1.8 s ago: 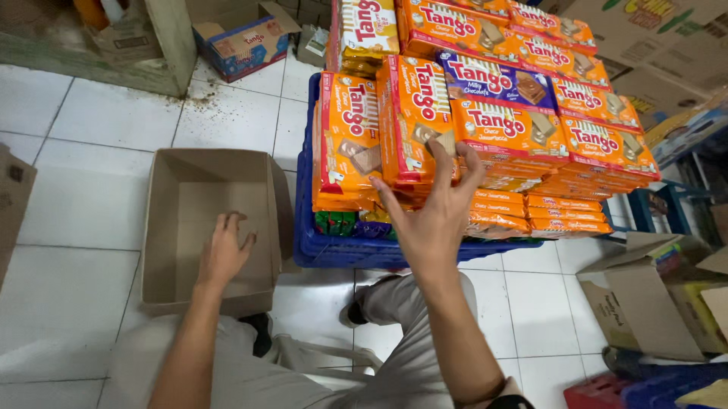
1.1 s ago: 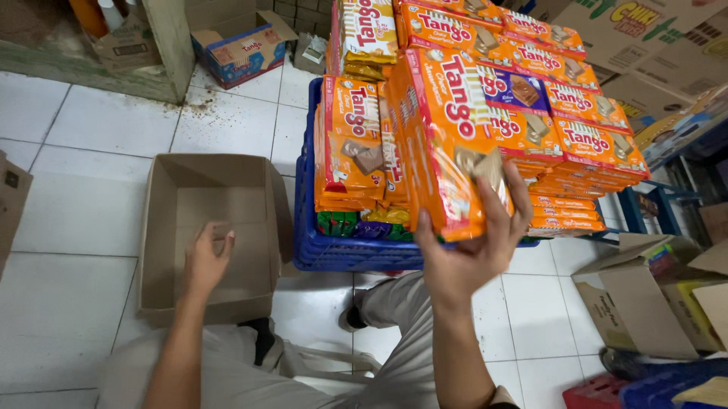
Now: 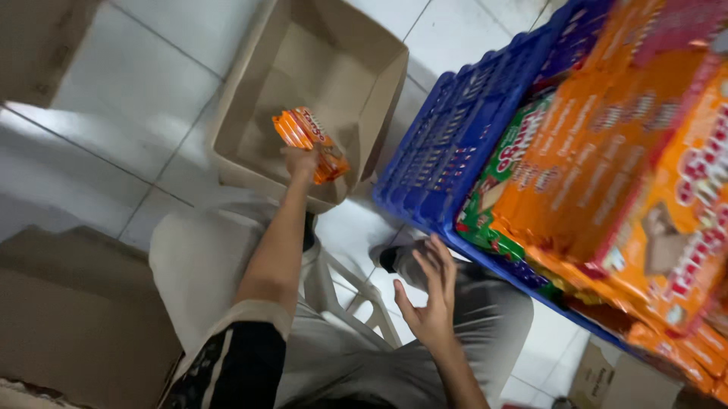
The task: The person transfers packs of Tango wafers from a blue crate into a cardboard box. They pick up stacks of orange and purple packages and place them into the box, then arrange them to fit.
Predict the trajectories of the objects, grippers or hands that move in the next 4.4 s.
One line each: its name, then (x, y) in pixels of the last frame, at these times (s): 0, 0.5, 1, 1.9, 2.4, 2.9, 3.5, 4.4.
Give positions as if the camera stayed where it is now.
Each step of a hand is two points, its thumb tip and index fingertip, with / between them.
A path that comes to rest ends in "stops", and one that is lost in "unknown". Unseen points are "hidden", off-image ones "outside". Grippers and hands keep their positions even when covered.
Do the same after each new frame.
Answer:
orange Tango wafer stack: (311, 144) (304, 154) stops
orange Tango wafer stack: (677, 210) (677, 210) (677, 210) (580, 174) (337, 105) (325, 128) (332, 118) (345, 119)
left hand: (323, 141)/(281, 153) (303, 159)/(302, 158) (340, 116)/(322, 117) (529, 212)/(543, 126) (336, 112)/(322, 108) (329, 142)/(321, 133) (351, 126)/(338, 128) (632, 363)/(687, 318)
right hand: (399, 287)/(414, 259) (428, 297)/(443, 272) (578, 385)/(629, 394) (526, 309)/(574, 298) (389, 258)/(385, 242) (381, 257)/(376, 240) (427, 305)/(429, 289) outside

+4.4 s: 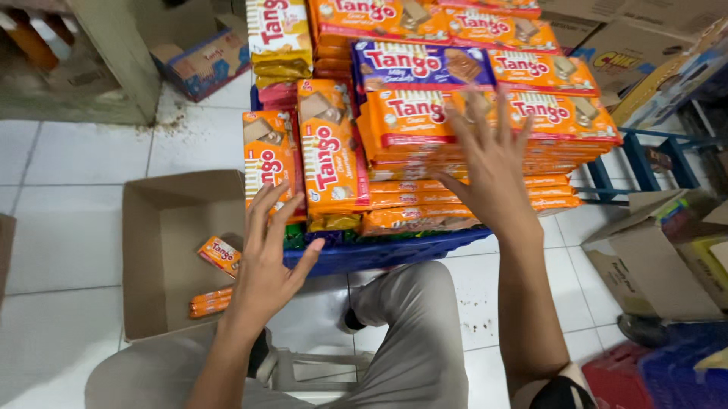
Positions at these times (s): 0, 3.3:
orange Tango wafer stack: (427, 119) (170, 298)
left hand: (319, 245)/(303, 202) (183, 229)/(182, 225)
right hand: (431, 178)/(445, 112) (427, 217)/(453, 186)

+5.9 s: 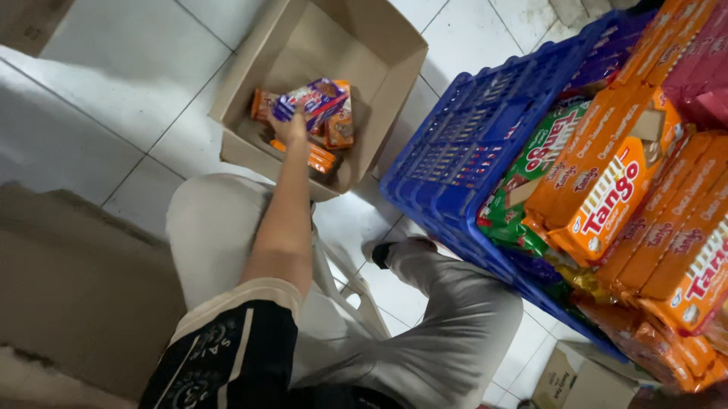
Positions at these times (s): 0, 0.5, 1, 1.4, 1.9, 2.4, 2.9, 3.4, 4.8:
purple Tango wafer stack: (309, 102) (304, 115) (297, 100) (300, 99) (306, 99) (296, 93) stops
orange Tango wafer stack: hidden hidden hidden outside outside outside (436, 265) (354, 114) (351, 123)
left hand: (307, 102)/(269, 103) (288, 114)/(267, 118) (304, 100)/(278, 111) (365, 96)/(339, 80) (353, 159)/(335, 133) (378, 146)/(373, 133) (278, 156)/(382, 161) (348, 121)/(334, 104) (358, 127)/(344, 120)

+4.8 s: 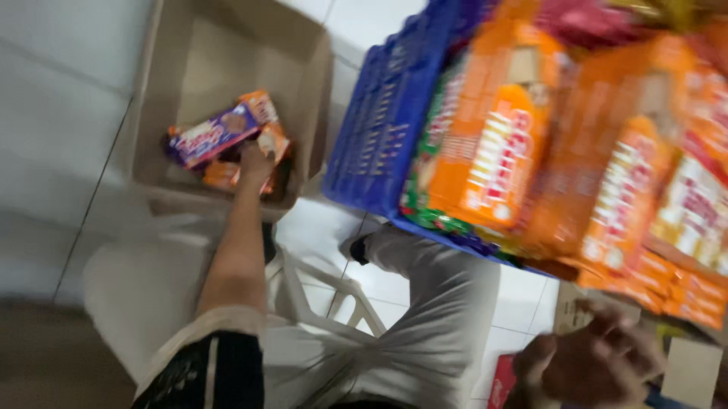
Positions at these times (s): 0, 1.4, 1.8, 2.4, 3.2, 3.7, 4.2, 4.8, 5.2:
orange Tango wafer stack: (268, 150) (295, 197) (295, 197) hidden hidden hidden hidden hidden hidden
orange Tango wafer stack: hidden outside outside (572, 354) (240, 152) (251, 169) (250, 152) (246, 163) (246, 163)
left hand: (276, 153)/(261, 150) (282, 201)/(278, 189) (277, 195)/(268, 184) (347, 317)/(331, 237) (251, 175)/(221, 171) (264, 175)/(240, 158) (248, 178)/(224, 157) (301, 164)/(289, 137) (298, 184)/(282, 163)
right hand: (547, 333)/(580, 316) outside outside (636, 370)/(724, 365) (379, 328)/(405, 299) (532, 336)/(584, 336) (549, 348)/(607, 346) (655, 309)/outside (724, 76)/outside

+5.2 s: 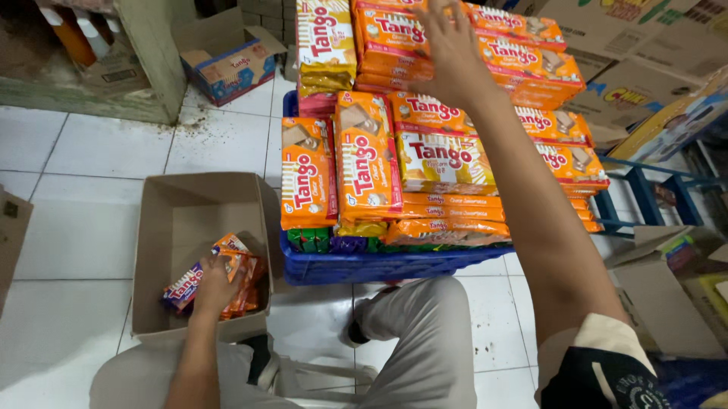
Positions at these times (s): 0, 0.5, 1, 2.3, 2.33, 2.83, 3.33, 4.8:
orange Tango wafer stack: (412, 40) (414, 43) (389, 50) (230, 257) (231, 256) (245, 265) (245, 272) (234, 271)
orange Tango wafer stack: (527, 62) (527, 62) (527, 62) (527, 62) (527, 62) (527, 62) (527, 62) (501, 199)
left hand: (246, 271)/(232, 262) (249, 264)/(240, 255) (240, 261)/(231, 249) (250, 280)/(221, 272) (252, 279)/(221, 272) (246, 281)/(236, 265) (249, 285)/(235, 269) (203, 242)/(197, 232)
right hand: (405, 91)/(417, 13) (409, 93)/(410, 35) (377, 103)/(425, 40) (249, 286)/(263, 279) (252, 293)/(265, 284) (285, 311)/(286, 292) (482, 150)/(479, 141) (503, 257)/(495, 212)

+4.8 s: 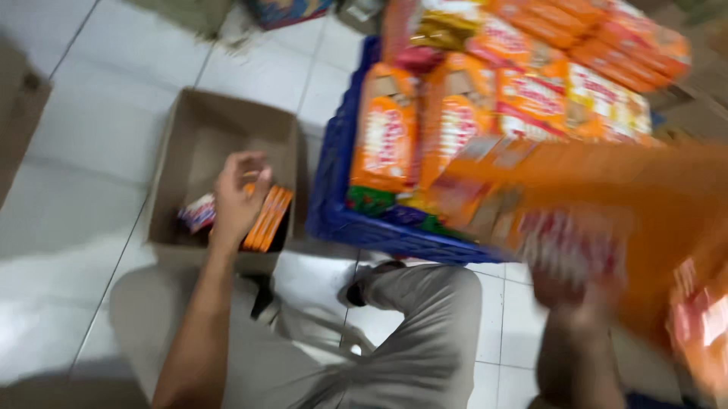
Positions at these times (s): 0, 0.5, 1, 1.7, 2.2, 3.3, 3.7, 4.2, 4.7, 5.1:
purple Tango wafer stack: (200, 212) (200, 212) (200, 212) (200, 212) (200, 212) (200, 212) (210, 208) (207, 208) (203, 162) (262, 141)
orange Tango wafer stack: (580, 222) (283, 219) (271, 182) (226, 135) (223, 131) (235, 130) stops
open brown cardboard box: (224, 176) (224, 176) (224, 176) (216, 167) (223, 163) (235, 165) (233, 168) (222, 169) stops
left hand: (267, 177)/(262, 165) (271, 260)/(264, 205) (258, 204)/(247, 170) (268, 223)/(254, 226) (277, 238)/(253, 239) (295, 245)/(271, 242) (296, 238)/(277, 236) (276, 221)/(280, 228) stops
right hand: (560, 278)/(568, 232) (271, 201)/(309, 190) (271, 201)/(294, 170) (235, 156)/(240, 127) (234, 147)/(229, 120) (237, 158)/(229, 128) (232, 220)/(224, 202) (236, 217)/(218, 201) (233, 179)/(229, 157) (269, 156)/(293, 149)

